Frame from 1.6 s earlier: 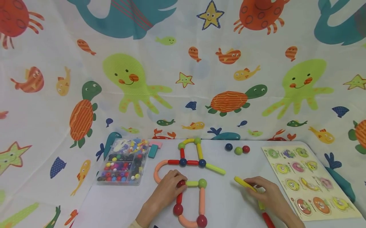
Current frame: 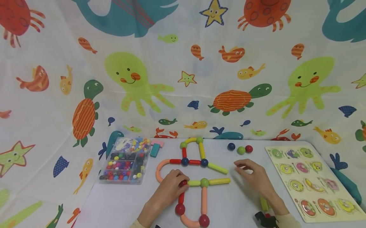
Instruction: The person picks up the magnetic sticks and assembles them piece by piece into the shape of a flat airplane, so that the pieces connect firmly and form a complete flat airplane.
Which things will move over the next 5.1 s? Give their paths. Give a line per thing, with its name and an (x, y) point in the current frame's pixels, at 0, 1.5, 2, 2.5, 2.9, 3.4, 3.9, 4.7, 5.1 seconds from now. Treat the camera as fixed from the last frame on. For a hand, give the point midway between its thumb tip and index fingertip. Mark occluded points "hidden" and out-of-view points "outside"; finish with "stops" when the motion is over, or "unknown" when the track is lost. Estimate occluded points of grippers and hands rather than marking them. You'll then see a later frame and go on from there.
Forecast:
red magnetic ball: (249, 149) (253, 151) (235, 173) (231, 175) stops
left hand: (186, 185) (186, 185) (186, 185) (186, 185) (193, 182) (215, 184) (214, 182) (209, 177) (189, 175)
right hand: (233, 167) (251, 150) (232, 171) (228, 173) (229, 174) (229, 174) (229, 173) (234, 168) (260, 168)

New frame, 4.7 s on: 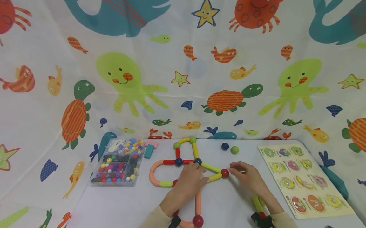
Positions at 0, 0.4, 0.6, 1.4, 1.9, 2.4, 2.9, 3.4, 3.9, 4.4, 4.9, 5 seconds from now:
short lime green magnetic stick: (261, 200) (261, 200) (261, 200) (261, 194) (253, 178) (237, 172) (236, 170) stops
short red magnetic stick: (262, 215) (262, 215) (262, 215) (262, 215) (262, 215) (262, 215) (262, 215) (262, 215) (262, 215) (266, 225) (268, 214) (269, 213)
left hand: (203, 177) (183, 176) (178, 177) (178, 179) (178, 180) stops
right hand: (228, 168) (253, 167) (260, 179) (257, 196) (248, 180) (233, 173) (231, 172) (236, 166) (253, 191) (255, 214) (258, 214) (259, 213)

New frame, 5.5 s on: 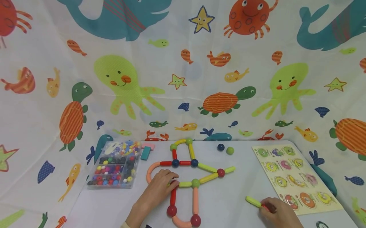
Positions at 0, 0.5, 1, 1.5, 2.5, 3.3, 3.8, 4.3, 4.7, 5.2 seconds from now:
short red magnetic stick: (269, 207) (275, 204) (283, 201) (266, 187) (231, 177) (229, 180) stops
short lime green magnetic stick: (253, 201) (258, 199) (264, 200) stops
green magnetic ball: (230, 151) (230, 151) (230, 151) (230, 151) (230, 151) (230, 151) (230, 151) (230, 150) (231, 151) (239, 161)
right hand: (258, 209) (261, 205) (270, 201) (256, 187) (223, 178) (230, 173) (236, 153) (229, 149) (230, 150) (237, 160)

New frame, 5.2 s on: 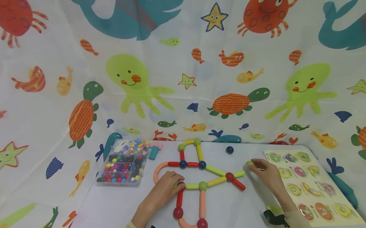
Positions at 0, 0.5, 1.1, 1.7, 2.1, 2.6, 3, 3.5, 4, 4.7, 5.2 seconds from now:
dark blue magnetic ball: (230, 150) (230, 150) (230, 150) (230, 150) (229, 151) (230, 150) (244, 154) (255, 174) (250, 190) stops
left hand: (182, 185) (193, 184) (214, 185) (217, 184) (220, 182) (221, 182) (230, 184) (236, 186) stops
right hand: (247, 164) (246, 171) (246, 169) (234, 149) (229, 149) (229, 149) (243, 153) (253, 173) (249, 190) (251, 191) unknown

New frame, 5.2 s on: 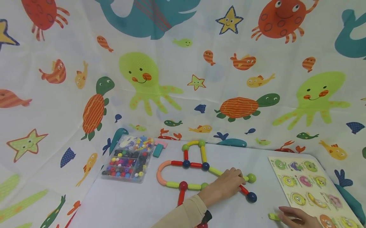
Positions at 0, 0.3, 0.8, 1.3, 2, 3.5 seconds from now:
short lime green magnetic stick: (276, 217) (277, 215) (274, 207) (262, 190) (255, 185) (251, 184)

